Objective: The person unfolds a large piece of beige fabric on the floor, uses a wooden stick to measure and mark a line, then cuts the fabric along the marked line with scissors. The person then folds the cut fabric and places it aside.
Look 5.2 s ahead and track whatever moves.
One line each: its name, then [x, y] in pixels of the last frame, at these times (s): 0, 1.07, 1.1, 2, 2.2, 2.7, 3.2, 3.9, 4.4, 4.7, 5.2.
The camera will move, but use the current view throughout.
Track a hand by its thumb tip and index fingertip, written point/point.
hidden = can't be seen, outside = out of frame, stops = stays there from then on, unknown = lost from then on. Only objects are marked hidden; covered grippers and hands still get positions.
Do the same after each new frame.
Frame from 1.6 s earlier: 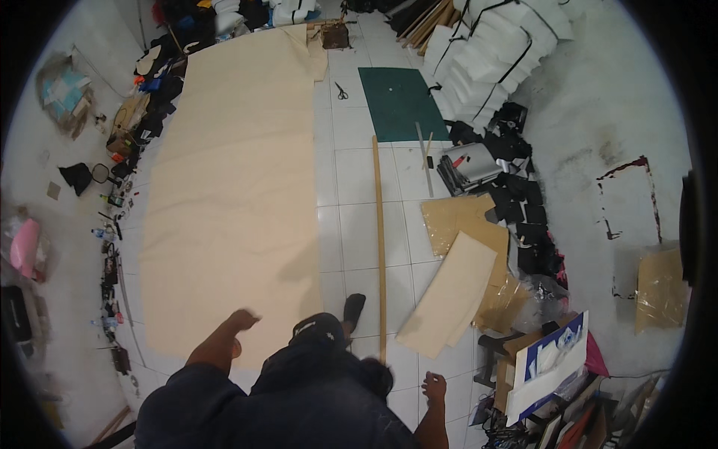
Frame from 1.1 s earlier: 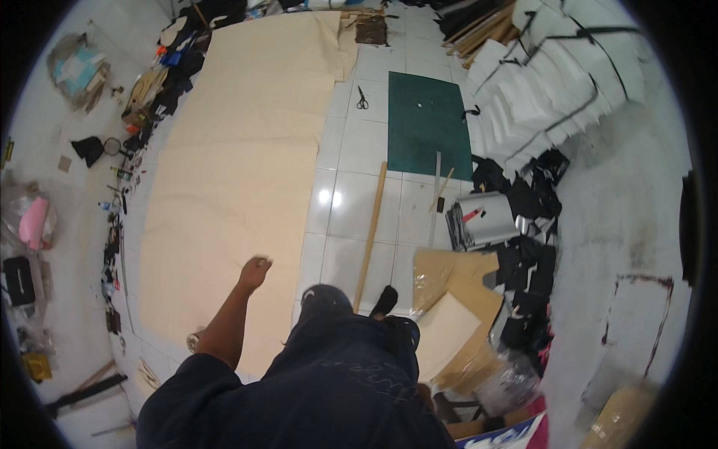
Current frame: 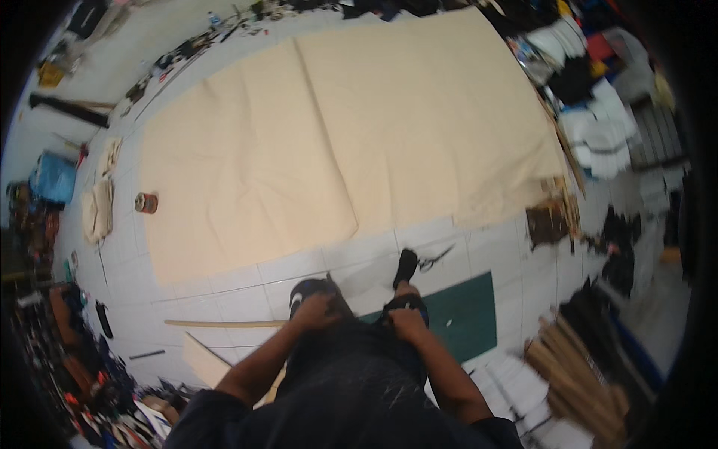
large beige fabric sheet: [342, 135] [342, 135] [342, 135] [339, 153] [342, 148] [340, 151] [355, 161] [352, 177] [350, 181] [347, 180] [337, 175]
left hand: [339, 314]/[336, 301] [313, 239]/[309, 243] [311, 240]/[307, 245] [318, 240]/[314, 247] [318, 239]/[313, 247] [307, 244]/[305, 251] [303, 242]/[307, 246] [305, 246]/[308, 252] [320, 251]/[315, 248] [321, 250]/[316, 247] [301, 251]/[304, 254]
right hand: [387, 326]/[390, 317] [435, 210]/[431, 212] [436, 206]/[432, 208] [485, 186]/[483, 186] [484, 188]/[484, 190] [459, 186]/[459, 185] [478, 182]/[482, 178] [469, 196]/[464, 194] [392, 232]/[390, 227] [394, 233]/[394, 230] [466, 187]/[465, 186]

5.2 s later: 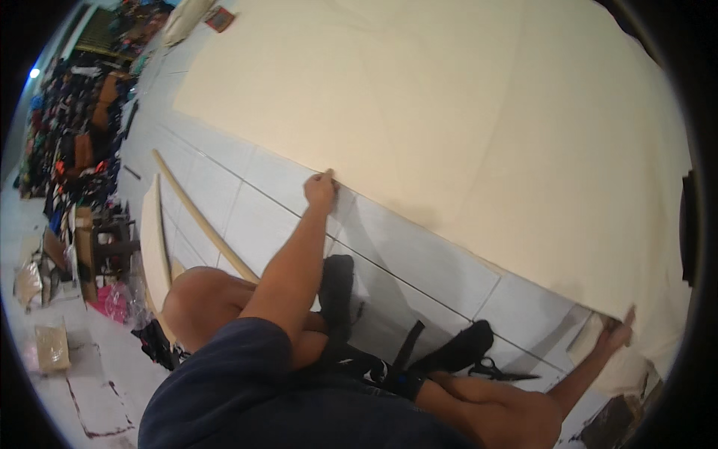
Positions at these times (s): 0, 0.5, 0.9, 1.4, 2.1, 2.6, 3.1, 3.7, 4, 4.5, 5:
large beige fabric sheet: [494, 107] [494, 79] [511, 104] [530, 126] [532, 103] [532, 48] [262, 18] stops
long wooden stick: [204, 227] [204, 227] [204, 227] [204, 227] [204, 227] [204, 227] [204, 227] [197, 190] [203, 103] [250, 103] [302, 67]
left hand: [341, 166]/[343, 175] [344, 166]/[343, 174] [334, 166]/[325, 173] [332, 159]/[330, 166] [342, 157]/[338, 165] [338, 163]/[332, 171] [243, 187]/[228, 187] [229, 200]/[228, 206] [285, 130]/[300, 134] [295, 164]/[297, 164] [310, 113]/[288, 107]
right hand: [632, 317]/[627, 312] [608, 314]/[597, 321] [607, 314]/[599, 321] [596, 322]/[591, 332] [600, 343]/[595, 351] [459, 242]/[470, 211] [510, 285]/[522, 274] [332, 188]/[336, 168] [297, 152]/[306, 124] [360, 156]/[362, 135] [398, 131]/[401, 110]

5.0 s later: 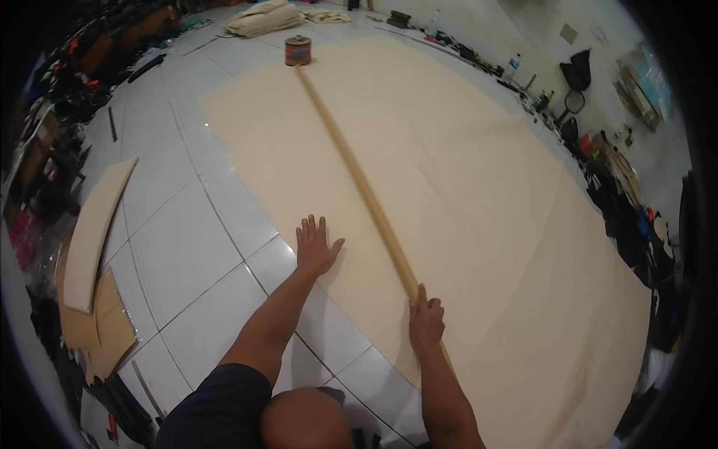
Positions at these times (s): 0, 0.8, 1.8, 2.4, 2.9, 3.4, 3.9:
long wooden stick: [376, 210] [554, 303] [511, 323] [533, 284] [417, 152] [459, 108] [446, 102]
left hand: [338, 242]/[317, 219] [342, 249]/[322, 223] [367, 294]/[353, 263] [380, 217]/[363, 195] [380, 210]/[361, 188] [379, 220]/[357, 200] [378, 225]/[357, 205]
right hand: [413, 305]/[423, 288] [528, 358]/[538, 356] [467, 414]/[484, 406] [497, 363]/[512, 355] [447, 212]/[449, 196] [473, 155]/[475, 146] [456, 138]/[460, 128]

